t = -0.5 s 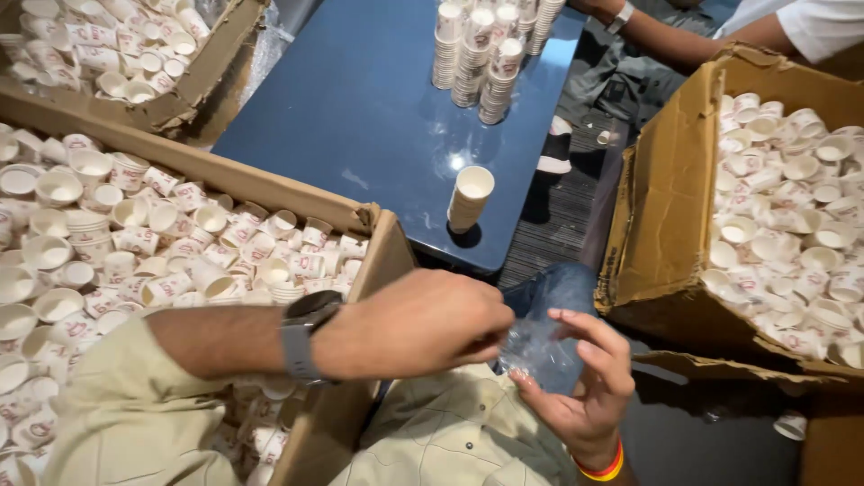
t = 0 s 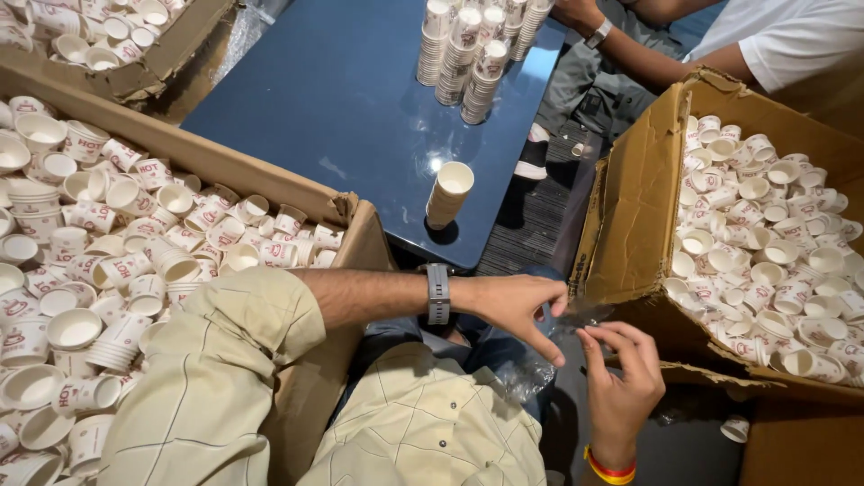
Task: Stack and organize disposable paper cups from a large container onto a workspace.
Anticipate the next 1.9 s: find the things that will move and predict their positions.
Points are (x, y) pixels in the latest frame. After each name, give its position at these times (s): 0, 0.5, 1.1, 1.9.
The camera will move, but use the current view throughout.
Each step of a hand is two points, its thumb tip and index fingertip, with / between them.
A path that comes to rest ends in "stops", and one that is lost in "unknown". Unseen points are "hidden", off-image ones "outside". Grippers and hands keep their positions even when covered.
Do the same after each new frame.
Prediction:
clear plastic sleeve: (543, 354) (549, 319) (559, 332) (544, 338)
left hand: (552, 363)/(547, 314) (549, 343)/(565, 316) (546, 333)/(564, 314) (514, 356)/(531, 344)
right hand: (583, 332)/(595, 326) (552, 331)/(566, 310) (537, 339)/(545, 316) (507, 380)/(527, 353)

